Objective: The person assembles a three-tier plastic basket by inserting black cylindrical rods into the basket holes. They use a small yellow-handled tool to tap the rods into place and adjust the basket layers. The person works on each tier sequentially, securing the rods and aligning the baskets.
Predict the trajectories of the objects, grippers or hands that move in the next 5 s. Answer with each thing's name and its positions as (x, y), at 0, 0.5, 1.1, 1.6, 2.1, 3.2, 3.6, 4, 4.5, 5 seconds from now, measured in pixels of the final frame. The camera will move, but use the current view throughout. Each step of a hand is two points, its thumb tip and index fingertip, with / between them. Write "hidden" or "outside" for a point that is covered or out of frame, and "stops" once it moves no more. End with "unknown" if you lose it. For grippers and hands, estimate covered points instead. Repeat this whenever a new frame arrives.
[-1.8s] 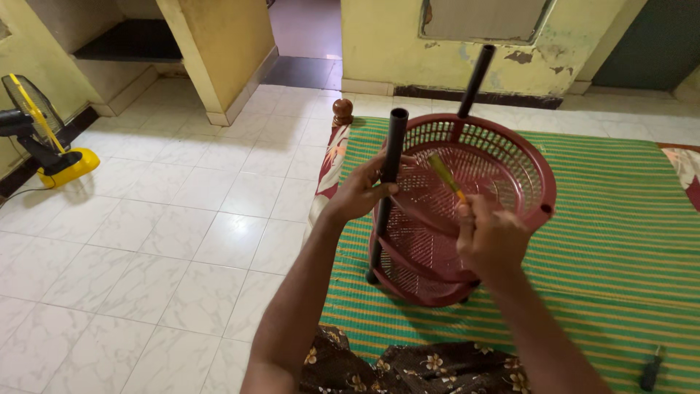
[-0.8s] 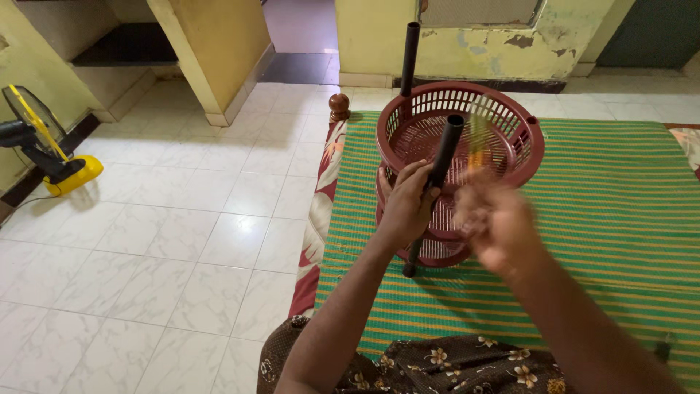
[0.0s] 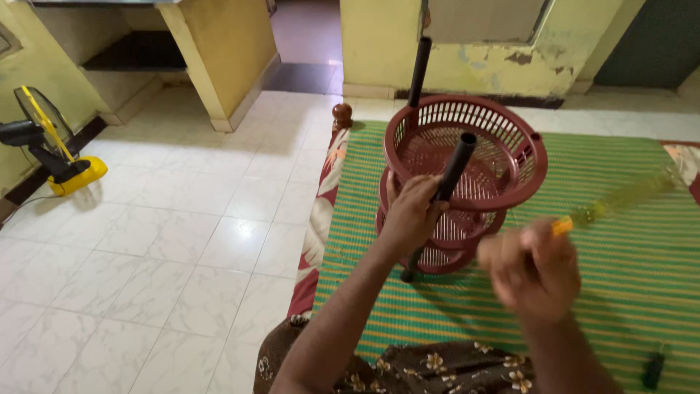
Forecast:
maroon three-tier plastic basket rack: (457, 177) (459, 178) (456, 180) (446, 183) (419, 181) (420, 186) (424, 193) (427, 183) (419, 180) (413, 181)
yellow-handled screwdriver: (585, 216) (481, 172) (452, 217) (512, 240) (505, 247) (508, 192) (533, 251) (539, 244) (501, 230) (512, 183)
black cylindrical rod: (419, 72) (422, 71) (418, 75) (405, 72) (344, 74) (353, 105) (357, 109) (359, 98) (348, 131) (345, 130)
left hand: (446, 206)/(442, 180) (447, 205)/(444, 183) (455, 210)/(449, 186) (429, 207)/(431, 184) (443, 192)/(436, 173) (470, 219)/(463, 198) (442, 223)/(458, 195) (423, 200)/(421, 196) (457, 217)/(440, 204) (454, 221)/(445, 206)
right hand: (518, 211)/(494, 212) (495, 196)/(499, 200) (486, 207)/(489, 206) (531, 246)/(530, 237) (532, 256)/(531, 247) (526, 219)/(525, 223) (554, 255)/(553, 251) (559, 256)/(559, 245) (528, 234)/(532, 231) (527, 199)/(534, 204)

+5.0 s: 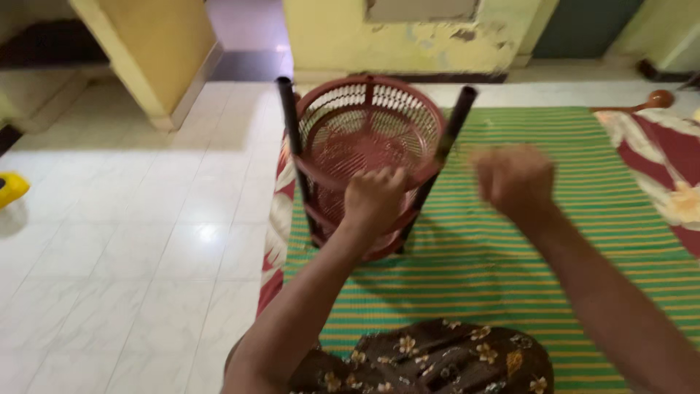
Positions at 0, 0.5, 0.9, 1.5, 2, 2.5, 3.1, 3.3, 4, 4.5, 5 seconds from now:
maroon three-tier plastic basket rack: (366, 162) (380, 160) (381, 159) (379, 159) (386, 161) (384, 172) (385, 171) (384, 170) (387, 174) (391, 177) (391, 177)
yellow-handled screwdriver: (459, 155) (487, 134) (478, 190) (534, 179) (439, 178) (467, 130) (461, 158) (479, 160) (497, 145) (480, 115) (414, 153)
black cylindrical rod: (290, 116) (305, 112) (306, 96) (320, 128) (340, 137) (347, 147) (349, 143) (348, 145) (348, 149) stops
left hand: (411, 198)/(400, 185) (413, 189)/(407, 184) (369, 183)/(385, 162) (383, 180)/(387, 177) (363, 183)/(350, 165) (350, 183)/(348, 172) (355, 182)/(347, 172) (354, 184)/(349, 173) (358, 184)/(351, 171) stops
right hand: (475, 170)/(482, 174) (512, 172)/(512, 180) (502, 194)/(500, 190) (515, 206)/(515, 201) (456, 194)/(442, 201) (423, 151)/(408, 169) (428, 164)/(412, 174) (424, 167)/(406, 179) (440, 153)/(424, 177) (448, 134)/(441, 159) (424, 167)/(417, 194)

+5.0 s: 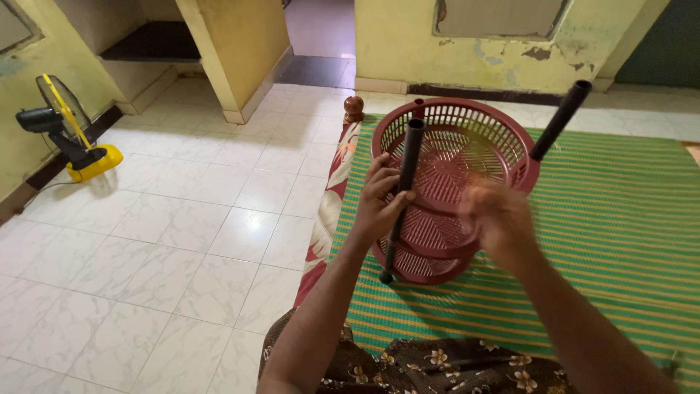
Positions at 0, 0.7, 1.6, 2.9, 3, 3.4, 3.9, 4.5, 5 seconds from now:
maroon three-tier plastic basket rack: (446, 186) (452, 177) (442, 184) (431, 179) (429, 183) (438, 180) (418, 161) (427, 173) (427, 173)
yellow-handled screwdriver: (477, 164) (418, 174) (453, 143) outside (675, 144) (656, 118) (612, 161) (677, 308) (656, 360)
black cylindrical rod: (410, 156) (419, 147) (414, 159) (405, 146) (406, 149) (409, 153) (391, 133) (467, 216) (467, 216)
left hand: (412, 192)/(406, 176) (412, 200)/(410, 183) (413, 199)/(406, 180) (536, 138)/(517, 106) (545, 152)/(533, 127) (546, 155)/(544, 122) (544, 139)/(545, 109) (660, 301)/outside (393, 191)/(372, 168)
right hand: (486, 179)/(474, 205) (428, 211)/(438, 213) (472, 142)/(462, 146) (655, 154)/(639, 166) (656, 151)/(641, 160) (651, 139)/(642, 154) (641, 187)/(621, 195) outside outside/(689, 267)

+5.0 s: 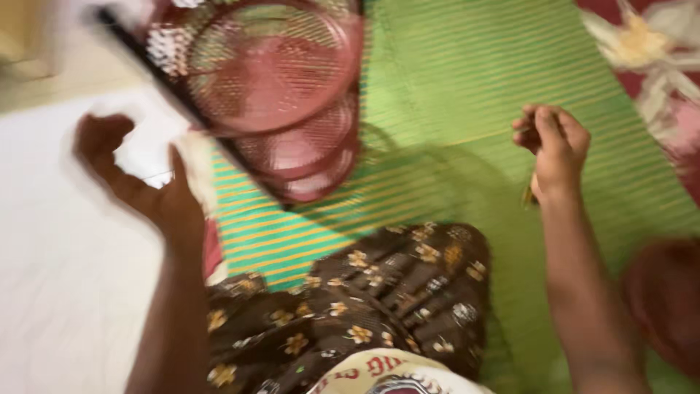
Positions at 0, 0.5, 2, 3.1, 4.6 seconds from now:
maroon three-tier plastic basket rack: (268, 88) (294, 96) (269, 102) (276, 109) (276, 108)
black cylindrical rod: (148, 66) (190, 68) (114, 107) (61, 132) (172, 124)
left hand: (192, 144)/(135, 128) (221, 70)/(220, 93) (237, 166)/(165, 122) (227, 161)/(127, 137) (244, 165)/(241, 159)
right hand: (539, 111)/(526, 113) (304, 191)/(298, 161) (112, 91)/(111, 108) (88, 149)/(46, 113) (165, 122)/(197, 103)

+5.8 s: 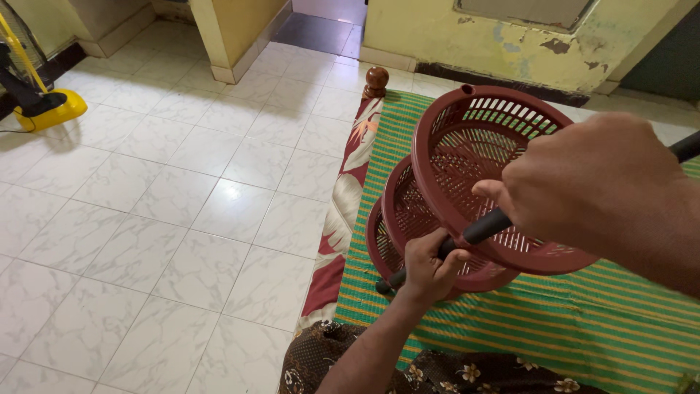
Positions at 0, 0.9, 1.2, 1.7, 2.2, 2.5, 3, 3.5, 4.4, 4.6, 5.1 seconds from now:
black cylindrical rod: (512, 213) (509, 193) (506, 201) (508, 199) (510, 202) (512, 204) (515, 217) (518, 215) (515, 218) (517, 218) (521, 217)
left hand: (474, 252)/(461, 244) (462, 238)/(454, 230) (463, 243)/(452, 240) (462, 242)/(454, 237) (464, 245)/(450, 244) (466, 247)/(455, 244) (468, 252)/(457, 246) (468, 254)/(457, 244) (473, 255)/(461, 248) stops
right hand: (492, 198)/(572, 210) (533, 165)/(522, 132) (543, 140)/(535, 183) (521, 158)/(517, 178) (563, 159)/(522, 178) (528, 166)/(524, 197) (496, 196)/(508, 206) (558, 209)/(524, 191) (548, 175)/(544, 209) (570, 182)/(545, 207) (551, 220)/(540, 222)

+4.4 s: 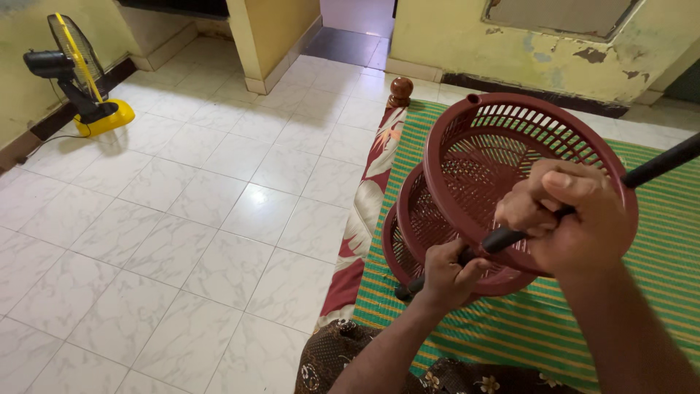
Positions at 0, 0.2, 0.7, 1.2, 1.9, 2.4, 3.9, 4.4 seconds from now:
right hand: (565, 181)/(562, 214) (585, 186)/(562, 212) (566, 222)/(557, 226) (530, 200)/(522, 207) (530, 216)/(533, 219) (539, 220)/(530, 228) (581, 164)/(549, 198) (548, 166)/(542, 196)

